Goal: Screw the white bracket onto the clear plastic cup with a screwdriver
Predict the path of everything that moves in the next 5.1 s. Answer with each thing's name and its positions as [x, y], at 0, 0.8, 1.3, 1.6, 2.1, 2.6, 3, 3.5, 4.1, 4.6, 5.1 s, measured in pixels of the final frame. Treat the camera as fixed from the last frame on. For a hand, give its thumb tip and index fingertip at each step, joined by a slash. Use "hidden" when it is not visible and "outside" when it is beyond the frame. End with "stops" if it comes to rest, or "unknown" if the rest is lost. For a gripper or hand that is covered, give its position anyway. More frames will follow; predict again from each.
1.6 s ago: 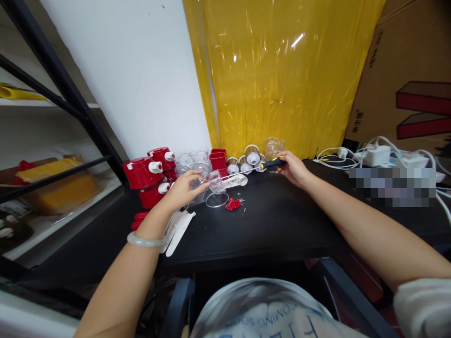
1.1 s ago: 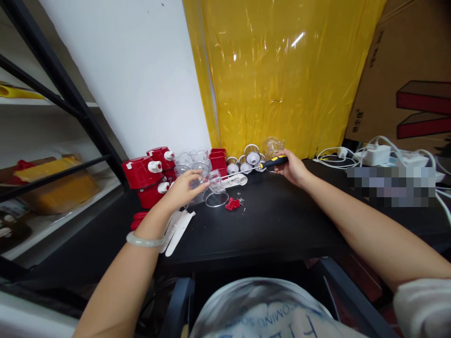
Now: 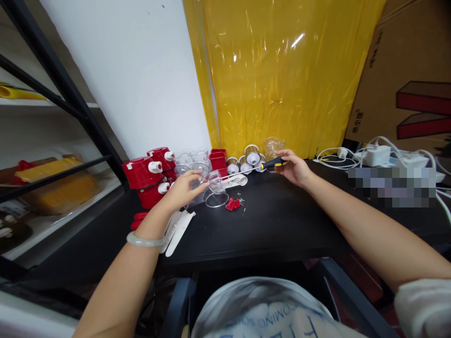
black and yellow screwdriver: [259, 167] [260, 168] [260, 167] [259, 167] [260, 168] [259, 168] [259, 167] [259, 168] [263, 166] [268, 174] [261, 179]
left hand: [211, 185]/[205, 184] [210, 185]/[206, 184] [210, 184]/[205, 184] [210, 185]/[205, 184] [210, 184]/[205, 184] [210, 184]/[205, 184] [210, 184]/[205, 184] [210, 185]/[204, 186] [210, 185]/[203, 186] [205, 179]/[197, 184] [200, 174]/[196, 176]
right hand: [280, 157]/[280, 154] [277, 150]/[279, 158] [283, 146]/[279, 157] [277, 153]/[279, 155] [278, 149]/[278, 158] [284, 145]/[279, 155] [277, 155]/[279, 154] [276, 156]/[279, 154] [279, 148]/[282, 157] [285, 161]/[285, 163] [274, 176]/[276, 172]

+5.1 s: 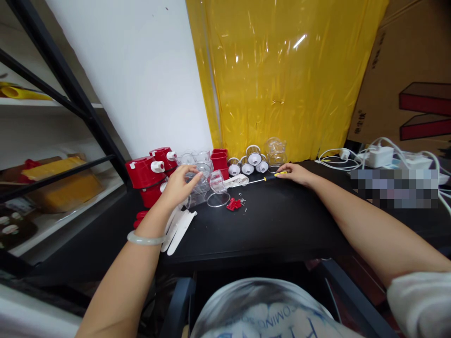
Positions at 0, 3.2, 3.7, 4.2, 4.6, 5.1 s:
black and yellow screwdriver: [262, 179] [263, 182] [263, 182] [263, 181] [267, 174] [280, 169]
right hand: [275, 176]/[278, 173] [282, 170]/[282, 170] [282, 170]/[281, 171] [277, 184]/[278, 177] [278, 173]/[280, 167] [288, 149]/[295, 154]

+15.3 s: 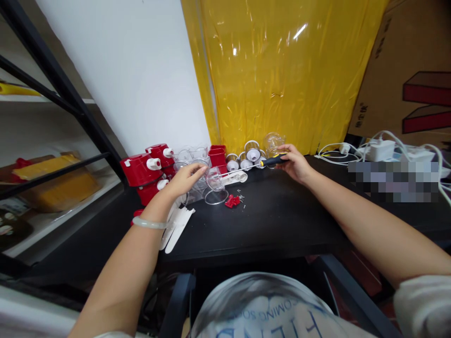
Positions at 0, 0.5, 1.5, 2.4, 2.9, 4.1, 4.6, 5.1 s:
right hand: [278, 155]/[280, 150] [274, 150]/[279, 154] [276, 156]/[278, 152] [273, 156]/[277, 150] [276, 146]/[276, 154] [275, 155]/[278, 152] [273, 149]/[278, 156] [278, 157]/[280, 151]

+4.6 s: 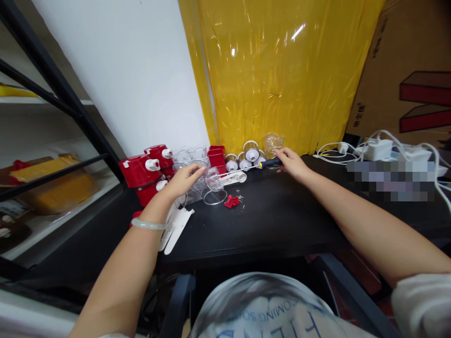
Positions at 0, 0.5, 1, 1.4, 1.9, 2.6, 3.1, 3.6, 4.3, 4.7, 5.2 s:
left hand: [206, 168]/[206, 173] [206, 168]/[206, 173] [206, 168]/[206, 173] [207, 169]/[207, 172] [205, 167]/[206, 167] [214, 185]/[212, 168] [220, 188]/[220, 168] [221, 186]/[220, 169] [221, 186]/[221, 172] stops
right hand: [271, 149]/[277, 156] [277, 157]/[278, 151] [273, 157]/[276, 150] [273, 147]/[276, 155] [273, 151]/[276, 155] [274, 151]/[277, 152] [276, 145]/[275, 154] [276, 151]/[279, 148] [277, 146]/[277, 152] [278, 155]/[279, 150] [275, 157]/[277, 151]

